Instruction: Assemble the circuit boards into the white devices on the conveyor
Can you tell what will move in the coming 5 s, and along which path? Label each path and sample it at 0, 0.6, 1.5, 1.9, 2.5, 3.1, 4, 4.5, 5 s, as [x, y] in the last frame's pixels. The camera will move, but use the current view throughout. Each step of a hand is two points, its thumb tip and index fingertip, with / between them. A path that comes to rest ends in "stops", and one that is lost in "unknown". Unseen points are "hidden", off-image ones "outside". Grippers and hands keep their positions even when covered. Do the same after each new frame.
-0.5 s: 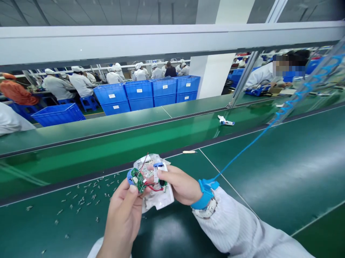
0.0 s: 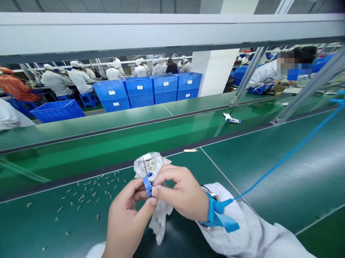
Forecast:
white and blue device with circuit board: [155, 197] [154, 200] [152, 206] [151, 207] [147, 209] [152, 203] [144, 214] [139, 215] [136, 214]
left hand: [157, 194]/[152, 181] [147, 189]/[145, 176] [136, 180]/[140, 178] [136, 184]/[144, 182] [138, 185]/[146, 183] [145, 207]/[145, 180] [142, 217]/[146, 184] [140, 214]/[144, 186] [140, 215]/[141, 186]
right hand: [149, 188]/[154, 194] [151, 179]/[148, 183] [152, 198]/[156, 204] [155, 195]/[155, 206] [151, 202]/[155, 217] [159, 196]/[162, 211] [160, 204]/[177, 217] [156, 203]/[169, 215] [154, 205]/[168, 216]

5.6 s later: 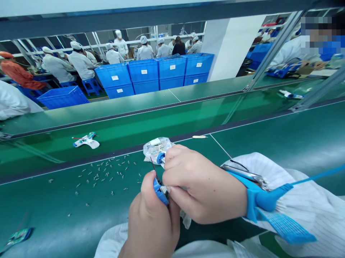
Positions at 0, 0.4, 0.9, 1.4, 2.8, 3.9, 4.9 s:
white and blue device with circuit board: [162, 188] [165, 184] [162, 178] [170, 180] [251, 98] stops
white and blue device with circuit board: [86, 141] [86, 141] [86, 141] [86, 141] [151, 121] [188, 166] [175, 164]
left hand: [165, 192]/[154, 172] [163, 184]/[152, 166] [157, 181]/[149, 166] [160, 181]/[155, 163] [144, 142]/[147, 142] [166, 173]/[153, 161] [157, 166]/[152, 155]
right hand: [168, 185]/[185, 195] [170, 176]/[173, 189] [168, 179]/[170, 194] [172, 181]/[168, 190] [178, 122]/[170, 134] [184, 149]/[167, 154] [169, 149]/[163, 148]

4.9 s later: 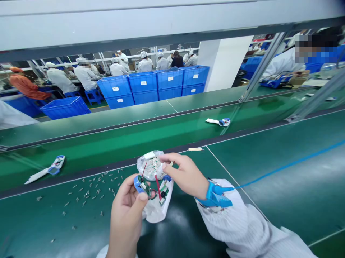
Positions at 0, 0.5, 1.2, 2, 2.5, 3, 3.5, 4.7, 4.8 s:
white and blue device with circuit board: [156, 195] [154, 185] [162, 205] [158, 209] [165, 201] [225, 124] stops
white and blue device with circuit board: [49, 170] [49, 170] [49, 170] [49, 170] [49, 170] [96, 159] [113, 150] [170, 207] [170, 209]
left hand: [145, 188]/[141, 175] [147, 183]/[141, 171] [151, 197]/[147, 175] [167, 204]/[148, 181] [166, 201]/[150, 175] [108, 163]/[105, 161] [112, 156]/[109, 154] [153, 222]/[154, 191] [150, 216]/[155, 188]
right hand: [160, 167]/[155, 166] [160, 172]/[154, 179] [162, 189]/[172, 205] [165, 197]/[180, 209] [165, 179]/[174, 186] [197, 133]/[198, 137] [189, 159]/[189, 162] [169, 174]/[161, 184] [165, 180]/[159, 175]

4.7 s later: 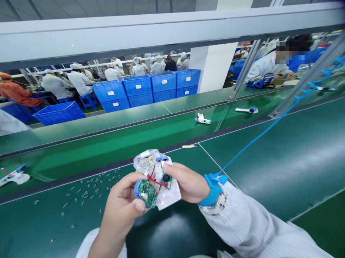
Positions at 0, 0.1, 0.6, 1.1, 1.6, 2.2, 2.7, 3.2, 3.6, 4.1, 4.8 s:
white and blue device with circuit board: [159, 188] [158, 190] [156, 196] [151, 190] [153, 186] [154, 193] [153, 198] [150, 196] [151, 192] [149, 193] [151, 184]
left hand: [145, 201]/[147, 179] [143, 197]/[148, 178] [159, 200]/[150, 184] [151, 200]/[146, 182] [154, 203]/[151, 189] [142, 188]/[141, 177] [150, 198]/[153, 181] [151, 200]/[155, 182] [155, 202]/[154, 179] [151, 193]/[142, 179] [149, 196]/[149, 181]
right hand: [159, 163]/[153, 175] [156, 169]/[152, 168] [151, 195]/[153, 199] [153, 169]/[146, 168] [147, 179]/[152, 185] [155, 178]/[162, 192] [157, 197]/[170, 209] [160, 196]/[177, 200] [160, 195]/[177, 199] [158, 193]/[155, 203] [160, 194]/[167, 208]

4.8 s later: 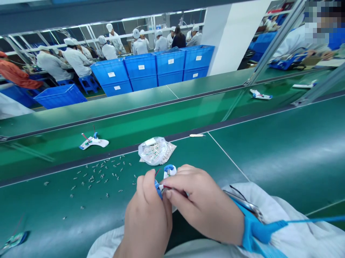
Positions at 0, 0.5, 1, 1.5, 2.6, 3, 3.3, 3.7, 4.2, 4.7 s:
white and blue device with circuit board: [165, 182] [170, 185] [169, 185] [166, 193] [169, 196] [171, 196] [170, 198] [168, 198] [167, 201] [167, 204]
left hand: [157, 187]/[156, 172] [160, 193]/[161, 176] [160, 190]/[155, 174] [170, 191]/[154, 174] [168, 195]/[162, 178] [172, 196]/[166, 179] [172, 198]/[166, 178] [174, 201]/[161, 179] [178, 213]/[157, 181] [180, 212]/[157, 185]
right hand: [170, 188]/[178, 203] [172, 196]/[175, 210] [174, 213]/[172, 215] [177, 211]/[156, 192] [175, 193]/[162, 194] [178, 192]/[173, 198] [176, 190]/[174, 199] [176, 187]/[178, 205] [177, 185]/[177, 203] [178, 193]/[182, 212]

